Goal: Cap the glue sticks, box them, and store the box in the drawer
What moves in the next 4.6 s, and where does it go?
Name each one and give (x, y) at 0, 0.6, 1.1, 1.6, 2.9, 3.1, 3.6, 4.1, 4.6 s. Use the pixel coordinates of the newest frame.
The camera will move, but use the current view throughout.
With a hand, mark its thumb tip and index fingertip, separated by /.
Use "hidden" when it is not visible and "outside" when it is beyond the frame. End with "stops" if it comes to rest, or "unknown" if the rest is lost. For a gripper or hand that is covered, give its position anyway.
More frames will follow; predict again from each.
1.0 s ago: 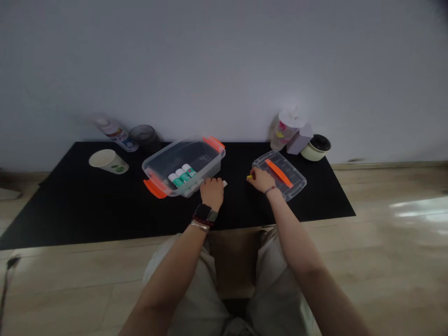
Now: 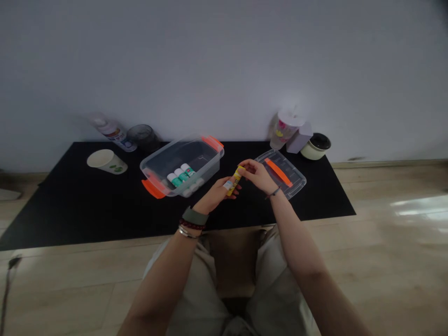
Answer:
yellow glue stick: (233, 184) (237, 184) (236, 185) (241, 185) (230, 174) (204, 148) (200, 164) (204, 173) (256, 184)
yellow glue stick cap: (239, 171) (241, 176) (238, 177) (246, 179) (230, 161) (196, 133) (198, 155) (199, 158) (201, 162)
left hand: (239, 177)/(240, 183) (242, 179)/(240, 187) (240, 181)/(239, 186) (247, 182)/(246, 190) (234, 173)/(233, 166) (210, 144)/(204, 139) (200, 164)/(199, 157) (201, 166)/(197, 161) (197, 168)/(189, 158)
right hand: (236, 170)/(238, 168) (240, 166)/(244, 173) (239, 166)/(241, 175) (244, 164)/(242, 171) (247, 162)/(245, 155) (248, 162)/(245, 156) (239, 165)/(238, 160) (241, 164)/(241, 160) (269, 153)/(269, 154)

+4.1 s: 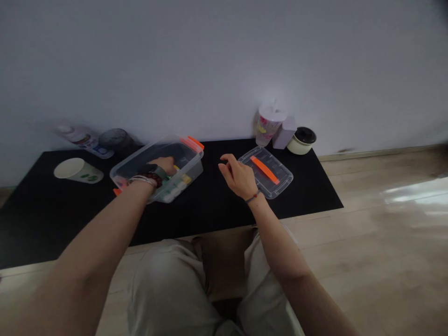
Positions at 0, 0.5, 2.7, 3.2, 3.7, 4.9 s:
yellow glue stick: (183, 176) (212, 191) stops
clear plastic box with orange latches: (158, 171) (158, 171) (218, 178) (220, 180) hidden (222, 179)
clear lid with orange handle: (265, 171) (264, 170) (275, 140) (225, 160) (223, 173) (224, 173)
left hand: (182, 168)/(176, 164) (170, 172)/(162, 162) (218, 203)/(223, 195) (174, 173)/(185, 166) unknown
right hand: (219, 165)/(219, 160) (250, 152)/(251, 152) (261, 151)/(267, 144) (232, 167)/(226, 155) (225, 176)/(217, 167) (246, 153)/(243, 148)

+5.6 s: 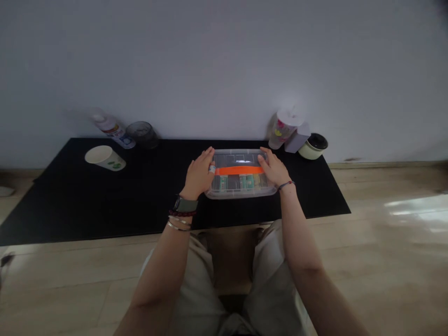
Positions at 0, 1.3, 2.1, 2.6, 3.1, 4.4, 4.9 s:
clear lid with orange handle: (239, 172) (238, 162) stops
left hand: (211, 166)/(217, 150) (214, 162)/(206, 151) unknown
right hand: (259, 157)/(259, 149) (264, 158)/(267, 151) (266, 157)/(266, 151) (265, 158)/(266, 152) (265, 158)/(268, 149) (251, 225)/(250, 233) unknown

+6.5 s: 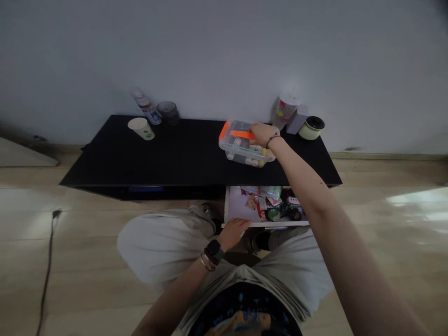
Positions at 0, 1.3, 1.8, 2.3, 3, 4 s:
clear plastic box with orange latches: hidden (276, 211) hidden hidden (260, 197) (260, 197)
clear lid with orange handle: hidden (276, 206) hidden hidden (261, 195) (261, 195)
white drawer: (266, 208) (276, 213) (277, 212) (276, 211) (273, 206) (281, 191)
left hand: (245, 230)/(254, 225) (243, 238)/(252, 232) (240, 239)/(253, 230) (242, 238)/(253, 230) (244, 226)/(252, 218) (239, 190)/(249, 180)

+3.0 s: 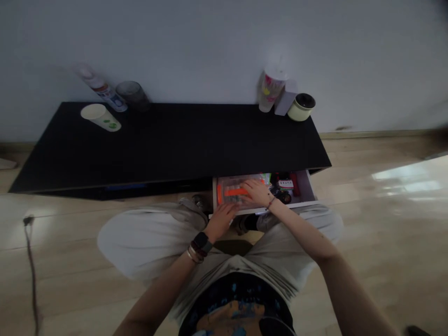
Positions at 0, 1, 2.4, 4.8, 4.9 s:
white drawer: (262, 194) (270, 179) (255, 183) hidden (264, 186)
left hand: (233, 217)/(241, 208) (225, 181)/(235, 170) (186, 125)/(190, 109) (247, 235)/(271, 216) (237, 214)/(249, 196)
right hand: (240, 198)/(240, 187) (250, 179)/(242, 169) (250, 141)/(244, 116) unknown

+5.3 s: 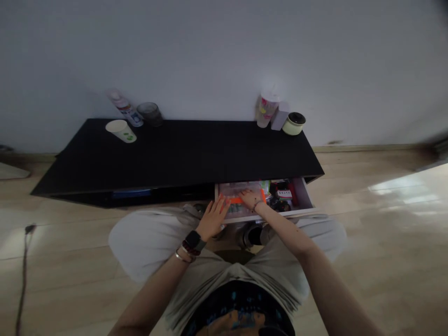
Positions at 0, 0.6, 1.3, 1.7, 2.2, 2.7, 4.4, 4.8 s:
clear plastic box with orange latches: (243, 201) (257, 202) (262, 169) (226, 149) (225, 143) (226, 145) (217, 143) (202, 136)
clear lid with orange handle: (243, 199) (256, 198) (260, 161) (223, 138) (223, 131) (222, 132) (260, 129) (266, 146)
white drawer: (263, 203) (263, 207) (249, 196) (244, 179) hidden hidden hidden hidden
left hand: (223, 224)/(230, 202) (225, 225)/(226, 199) (221, 193)/(218, 174) (195, 149)/(199, 157) (201, 144)/(202, 153) (200, 146)/(202, 153) (188, 144)/(191, 151) (176, 140)/(182, 146)
right hand: (245, 202)/(238, 198) (258, 201)/(256, 196) (269, 167)/(266, 162) (234, 151)/(229, 145) (248, 138)/(253, 139) (255, 133)/(254, 133) (264, 131)/(269, 140) (265, 148)/(272, 152)

